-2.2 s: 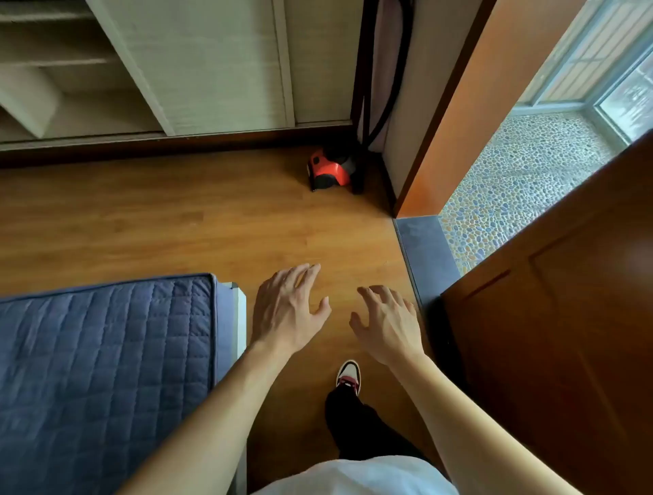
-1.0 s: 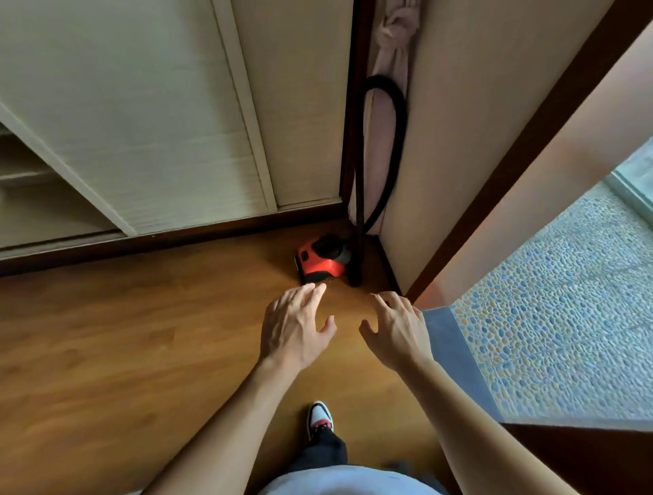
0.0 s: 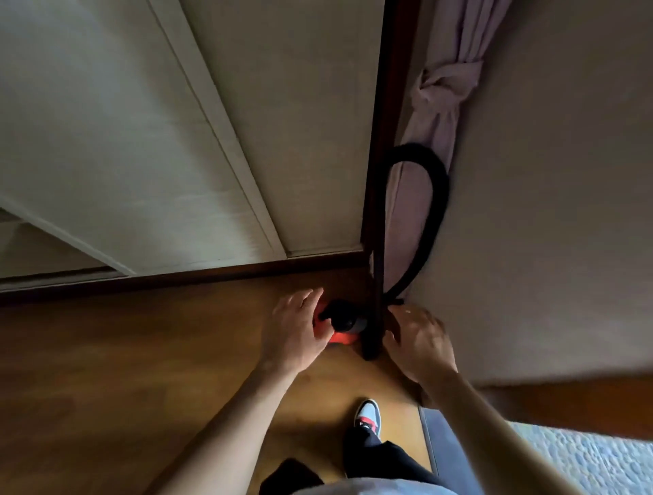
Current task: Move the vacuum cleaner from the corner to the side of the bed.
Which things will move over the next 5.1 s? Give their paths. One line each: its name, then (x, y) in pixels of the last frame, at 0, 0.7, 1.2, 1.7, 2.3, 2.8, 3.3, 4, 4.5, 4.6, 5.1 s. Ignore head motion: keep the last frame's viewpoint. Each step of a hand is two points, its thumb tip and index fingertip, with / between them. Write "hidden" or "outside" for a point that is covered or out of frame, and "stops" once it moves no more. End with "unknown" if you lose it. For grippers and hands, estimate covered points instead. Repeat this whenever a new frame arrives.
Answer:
red and black vacuum cleaner with hose and wand: (340, 322) (340, 322) (340, 322) (340, 322) (337, 325) (334, 326) (333, 318) (314, 300) (267, 287) (255, 287) (191, 320)
black power cord with plug: hidden hidden hidden hidden hidden hidden hidden hidden (195, 363) (187, 366) (140, 422)
left hand: (329, 317)/(318, 286) (345, 288)/(337, 269) (350, 305)/(345, 292) (352, 312)/(348, 303) (347, 315)/(342, 315) (343, 314)/(341, 315) (338, 305)/(336, 307) (315, 270)/(313, 271) (257, 236)/(248, 245) (243, 237)/(233, 248) (143, 277)/(143, 286)
right hand: (387, 337)/(391, 314) (388, 298)/(394, 284) (379, 300)/(390, 287) (369, 288)/(376, 284) (370, 282)/(371, 288) (365, 283)/(368, 292) (356, 275)/(359, 278) (328, 230)/(334, 228) (251, 150)/(268, 157) (235, 147)/(252, 154) (129, 195)/(150, 198)

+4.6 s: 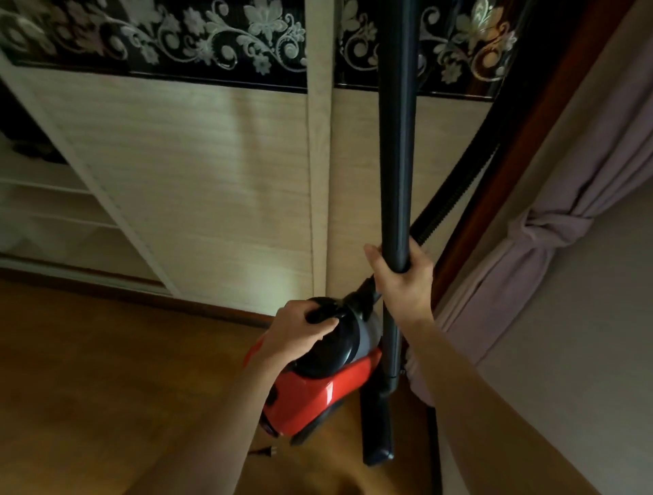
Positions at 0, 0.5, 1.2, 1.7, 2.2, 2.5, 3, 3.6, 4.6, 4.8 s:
red and black vacuum cleaner with hose and wand: (317, 365) (249, 395) outside outside outside outside outside outside outside outside
black power cord with plug: (263, 451) outside outside outside outside outside outside outside hidden hidden
left hand: (335, 322)/(326, 332) (243, 338)/(240, 346) (11, 461)/(16, 470) outside outside outside outside outside outside outside
right hand: (368, 249)/(380, 259) (267, 266)/(283, 274) outside/(11, 367) outside outside outside outside outside outside outside

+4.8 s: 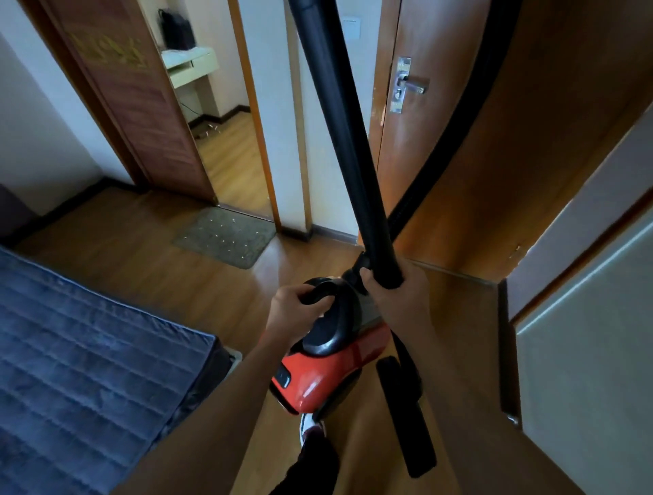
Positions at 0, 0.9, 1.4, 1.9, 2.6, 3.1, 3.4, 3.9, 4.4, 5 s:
red and black vacuum cleaner with hose and wand: (326, 342) (250, 193) (225, 168) (192, 149) (102, 140) (57, 135) (31, 131) outside outside outside
black power cord with plug: hidden (241, 265) (240, 228) (199, 205) (133, 196) (78, 187) (49, 182) hidden hidden hidden
left hand: (329, 299)/(327, 306) (247, 177)/(246, 177) (215, 154)/(215, 156) (177, 134)/(178, 131) (90, 129)/(89, 129) (42, 125)/(41, 124) (15, 121)/(12, 115) outside outside outside
right hand: (362, 272)/(370, 275) (256, 140)/(258, 136) (219, 119)/(219, 115) (181, 105)/(183, 103) (85, 97)/(88, 91) (35, 95)/(37, 89) (10, 95)/(13, 94) outside outside outside

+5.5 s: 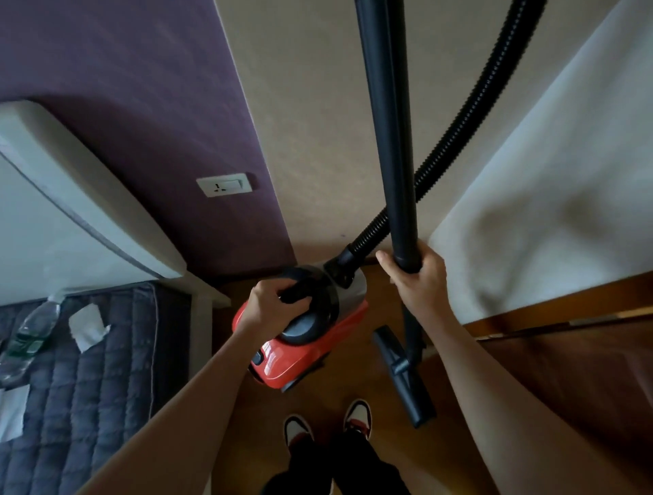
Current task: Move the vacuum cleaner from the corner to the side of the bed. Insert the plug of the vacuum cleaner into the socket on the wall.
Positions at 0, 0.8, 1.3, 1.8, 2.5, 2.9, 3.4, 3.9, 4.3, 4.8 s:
red and black vacuum cleaner with hose and wand: (301, 327) (329, 313) (338, 303) (351, 301) stops
black power cord with plug: hidden (302, 372) (320, 353) stops
left hand: (304, 303)/(304, 297) (336, 302)/(338, 301) (346, 295)/(347, 295) (359, 289)/(360, 288) (367, 288)/(366, 290) (373, 288)/(373, 280) (362, 288)/(362, 275) (324, 302)/(323, 293) (314, 311)/(315, 303) (320, 311)/(322, 302)
right hand: (380, 255)/(390, 260) (378, 261)/(382, 263) (396, 257)/(401, 262) (407, 257)/(410, 257) (413, 251)/(417, 253) (407, 256)/(411, 257) (403, 268)/(422, 261) (351, 297)/(354, 289) (345, 304)/(345, 289) (341, 299)/(346, 292)

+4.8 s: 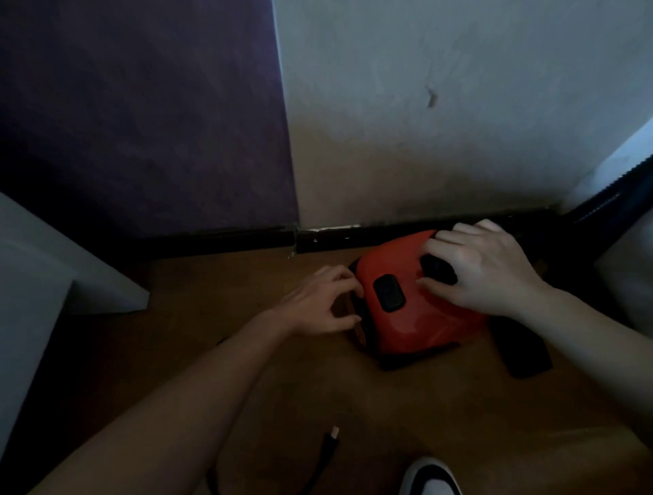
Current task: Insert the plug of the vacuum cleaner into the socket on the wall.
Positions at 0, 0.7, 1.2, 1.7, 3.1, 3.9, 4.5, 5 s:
black power cord with plug: (322, 457) (326, 313) (313, 381) (309, 385) (273, 341) (265, 331) (259, 322) (320, 398)
left hand: (357, 317)/(360, 295) (351, 318)/(354, 309) (357, 350)/(355, 361) (350, 351)/(353, 351) (355, 345)/(352, 329) (355, 290)/(356, 259) (340, 327)/(332, 316) (364, 334)/(365, 355)

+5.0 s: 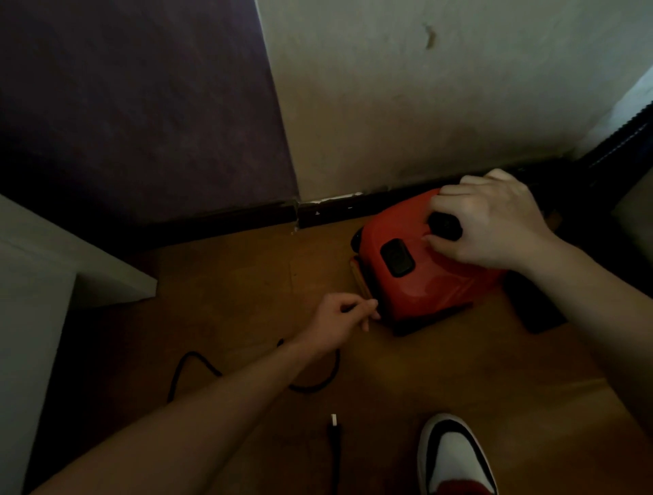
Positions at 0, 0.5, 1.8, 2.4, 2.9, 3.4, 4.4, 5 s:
black power cord with plug: (335, 365) (335, 381) (342, 379) (283, 345) (288, 301) (283, 344) (317, 420) (253, 277)
left hand: (374, 301)/(376, 321) (368, 328)/(368, 328) (368, 372)/(380, 334) (349, 340)/(347, 341) (299, 269)/(305, 262) (293, 325)/(291, 286) (325, 420)/(315, 406) (254, 266)/(243, 246)
right hand: (428, 240)/(440, 219) (428, 236)/(442, 220) (429, 239)/(444, 220) (427, 236)/(441, 220) (425, 232)/(441, 220) (346, 307)/(334, 269) (341, 398)/(332, 377) (255, 298)/(244, 284)

